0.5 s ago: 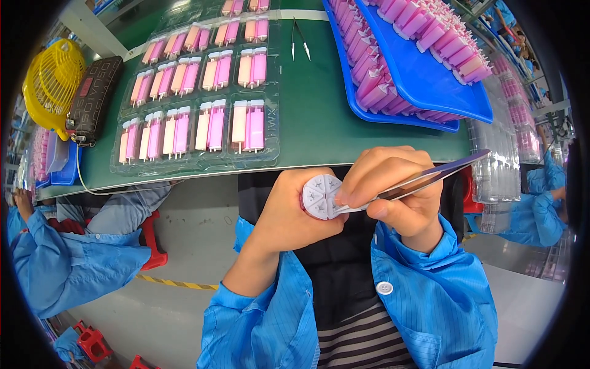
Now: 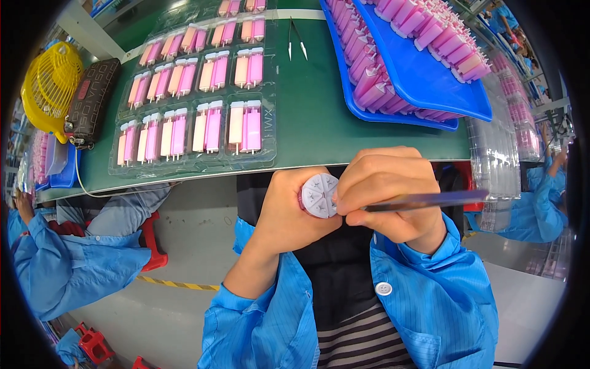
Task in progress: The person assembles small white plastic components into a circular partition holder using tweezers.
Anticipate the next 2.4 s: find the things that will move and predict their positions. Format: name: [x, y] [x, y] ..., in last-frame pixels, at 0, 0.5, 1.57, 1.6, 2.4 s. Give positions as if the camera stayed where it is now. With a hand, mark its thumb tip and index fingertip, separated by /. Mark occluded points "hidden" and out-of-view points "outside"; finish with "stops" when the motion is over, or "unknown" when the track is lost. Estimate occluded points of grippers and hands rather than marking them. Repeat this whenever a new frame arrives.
round white-topped pink partition holder: [319, 196] [314, 190] [313, 185] [313, 185] [306, 179]
metal tweezers with white tips: [415, 201] [415, 188] [401, 181] [401, 181] [418, 157]
left hand: [344, 216]/[333, 198] [333, 189]/[315, 178] [325, 178]/[310, 174] [325, 178]/[310, 175] [329, 185]/[314, 177]
right hand: [343, 222]/[350, 207] [353, 209]/[352, 190] [341, 197]/[344, 185] [341, 197]/[343, 185] [418, 168]/[387, 126]

